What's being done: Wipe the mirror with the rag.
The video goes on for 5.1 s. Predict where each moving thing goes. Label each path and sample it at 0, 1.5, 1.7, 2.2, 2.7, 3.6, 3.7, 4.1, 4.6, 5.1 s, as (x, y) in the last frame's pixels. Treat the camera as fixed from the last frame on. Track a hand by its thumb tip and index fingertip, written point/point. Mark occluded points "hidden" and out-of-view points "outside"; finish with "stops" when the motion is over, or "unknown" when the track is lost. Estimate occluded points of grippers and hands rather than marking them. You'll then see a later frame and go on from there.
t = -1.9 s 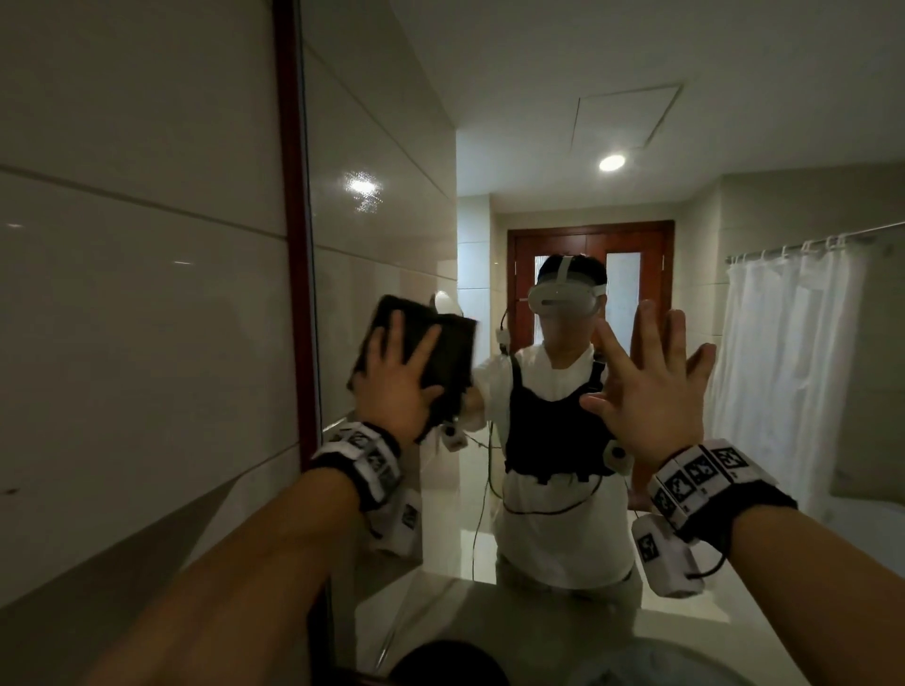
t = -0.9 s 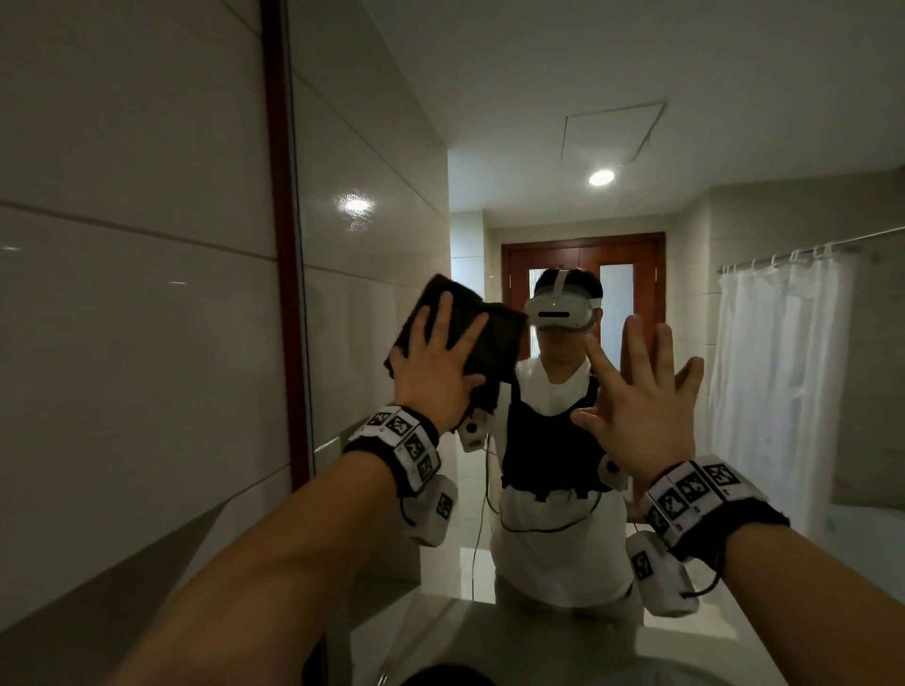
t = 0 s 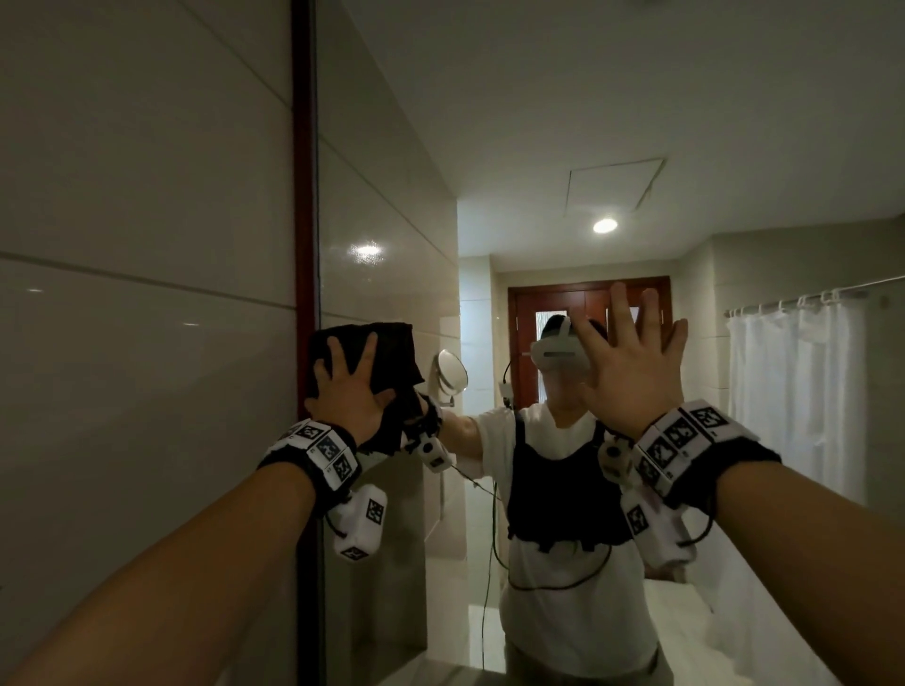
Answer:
black rag: (368, 362) (365, 330) (369, 310) (468, 299) (370, 303) (459, 252) (466, 260) (459, 343) (440, 423) (435, 307)
left hand: (393, 388)/(372, 335) (388, 358)/(366, 299) (391, 337)/(369, 279) (488, 344)/(500, 280) (390, 331)/(368, 274) (476, 290)/(486, 230) (483, 299)/(492, 240) (472, 386)/(497, 330) (458, 462)/(477, 407) (455, 331)/(456, 277)
right hand: (560, 383)/(578, 307) (551, 335)/(575, 260) (550, 333)/(575, 259) (553, 335)/(573, 261) (552, 321)/(572, 262) (546, 311)/(570, 243) (546, 313)/(570, 245) (548, 317)/(571, 251) (541, 408)/(552, 335) (541, 406)/(553, 335)

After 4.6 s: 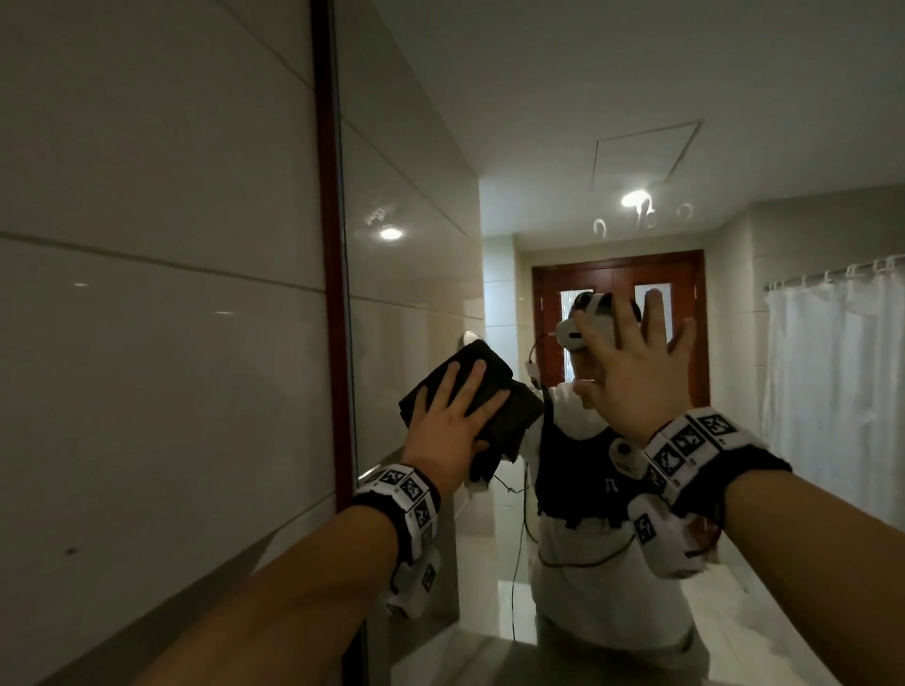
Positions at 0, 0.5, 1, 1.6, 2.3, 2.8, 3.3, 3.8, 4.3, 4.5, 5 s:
black rag: (470, 400) (462, 286) (389, 274) (481, 353) (455, 418) (407, 393) (340, 236) (339, 239) (346, 305) (348, 299) (341, 255)
left hand: (488, 438)/(506, 384) (483, 310)/(483, 255) (408, 287)/(383, 244) (505, 384)/(508, 334) (456, 461)/(468, 411) (402, 424)/(414, 400) (332, 260)/(336, 215) (353, 258)/(346, 227) (354, 335)/(350, 304) (357, 327)/(351, 291) (357, 281)/(348, 251)
right hand: (572, 385)/(582, 310) (571, 383)/(584, 310) (567, 381)/(584, 310) (567, 384)/(582, 313) (572, 431)/(570, 364) (551, 439)/(543, 373) (481, 352)/(479, 293) (485, 357)/(480, 298) (480, 355)/(479, 295) (480, 356)/(479, 295) (483, 362)/(479, 297)

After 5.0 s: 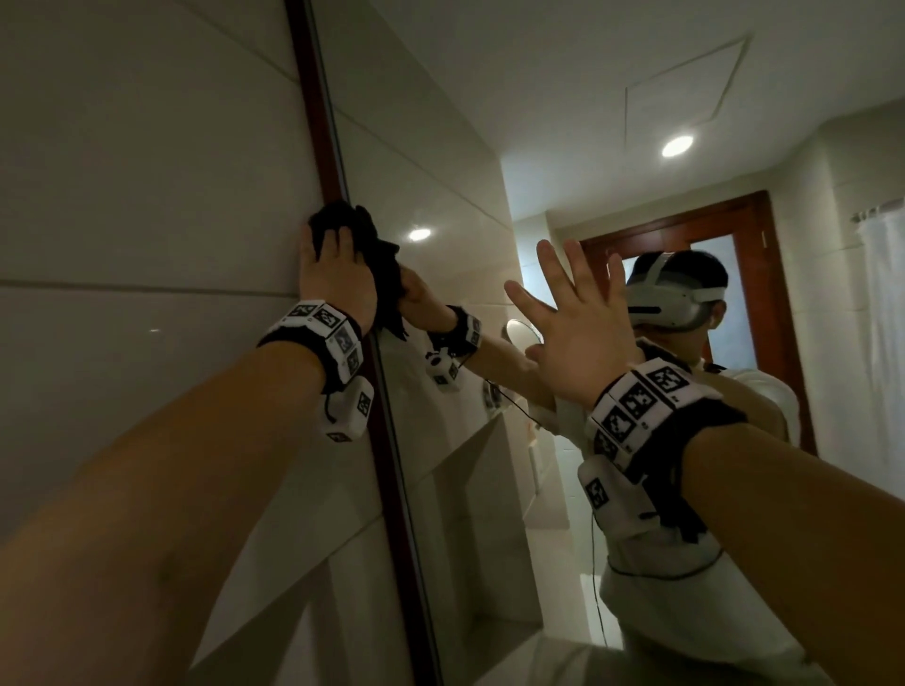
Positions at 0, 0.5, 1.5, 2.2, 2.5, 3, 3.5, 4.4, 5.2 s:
black rag: (352, 255) (374, 352) (390, 445) (375, 364) (391, 447) (413, 564) (408, 522) outside outside
left hand: (373, 280)/(360, 249) (390, 390)/(378, 359) (406, 495)/(397, 445) (392, 404)/(380, 362) (412, 505)/(399, 448) (431, 625)/(419, 566) (430, 585)/(414, 524) outside outside
right hand: (526, 349)/(510, 274) (520, 360)/(505, 292) (506, 443)/(490, 368) (538, 478)/(492, 415) (537, 488)/(491, 422) (561, 589)/(505, 519) (576, 616)/(519, 548) (566, 685)/(523, 611) outside

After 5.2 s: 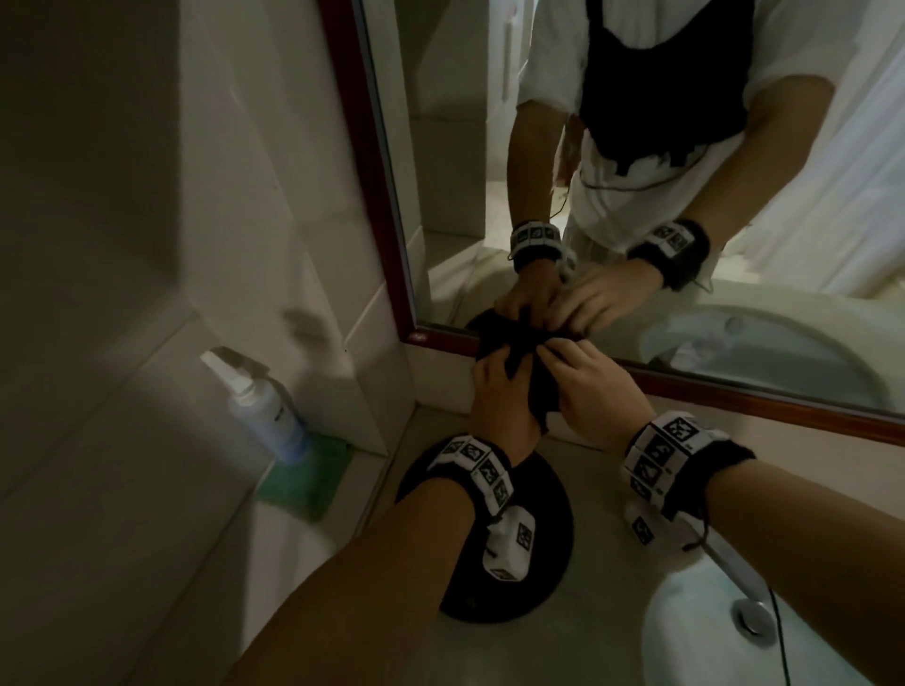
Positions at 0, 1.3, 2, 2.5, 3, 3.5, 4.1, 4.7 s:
black rag: (520, 354) (504, 333) (592, 368) (585, 369) (504, 350) (685, 388) (814, 393) (618, 373)
left hand: (534, 407)/(529, 352) (442, 372)/(445, 346) (441, 361)/(440, 350) (449, 338)/(443, 344) (443, 385)/(441, 379) (513, 357)/(500, 360) (526, 353)/(515, 362) (509, 400)/(514, 393)
right hand: (567, 402)/(545, 356) (505, 348)/(496, 318) (593, 389)/(576, 363) (587, 386)/(586, 379) (517, 384)/(511, 377) (685, 416)/(682, 399) (792, 403)/(847, 388) (619, 387)/(622, 387)

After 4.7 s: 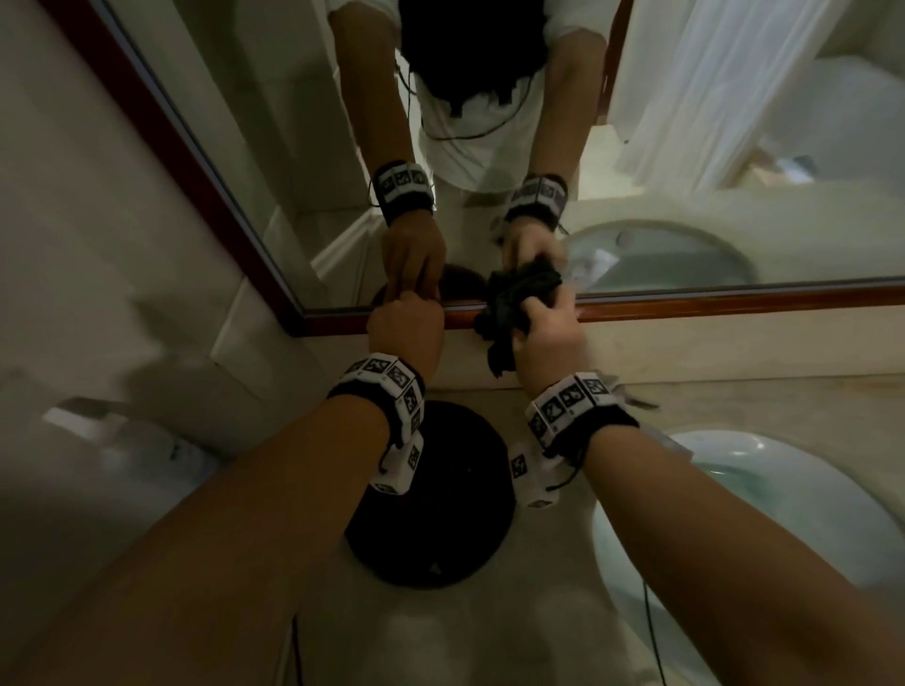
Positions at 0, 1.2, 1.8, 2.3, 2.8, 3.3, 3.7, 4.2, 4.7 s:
black rag: (515, 311) (617, 301) (817, 293) (876, 287) (729, 296) (811, 289) (738, 298) (865, 293) outside
left hand: (420, 366)/(420, 359) (436, 320)/(433, 334) (607, 305)/(596, 300) (609, 308)/(599, 308) (608, 303)/(601, 309) (594, 348)/(603, 341) (606, 308)/(599, 311) (762, 316)/(750, 308) (800, 300)/(784, 296)
right hand: (518, 325)/(522, 324) (618, 315)/(624, 314) (838, 308)/(837, 300) (899, 294)/(891, 295) (737, 304)/(742, 303) (828, 300)/(826, 296) (750, 306)/(751, 306) (883, 297)/(878, 290) outside

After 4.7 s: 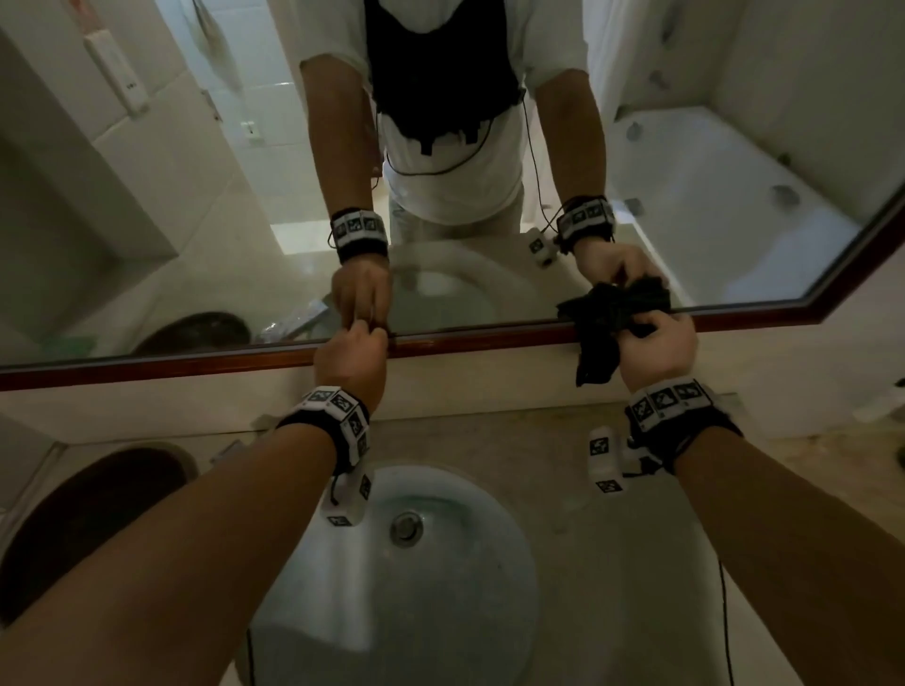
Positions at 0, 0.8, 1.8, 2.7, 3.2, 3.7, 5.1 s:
black rag: (612, 322) (518, 334) (564, 328) (719, 313) (673, 319) (762, 310) (805, 281)
left hand: (377, 350)/(375, 346) (371, 361)/(371, 361) (384, 352)/(384, 345) (536, 346)/(532, 347) (527, 357)/(538, 354) (524, 360)/(532, 357) (615, 299)/(603, 288)
right hand: (626, 330)/(629, 327) (528, 341)/(535, 334) (571, 336)/(576, 334) (725, 325)/(729, 320) (682, 328)/(685, 323) (792, 318)/(796, 314) (819, 302)/(815, 284)

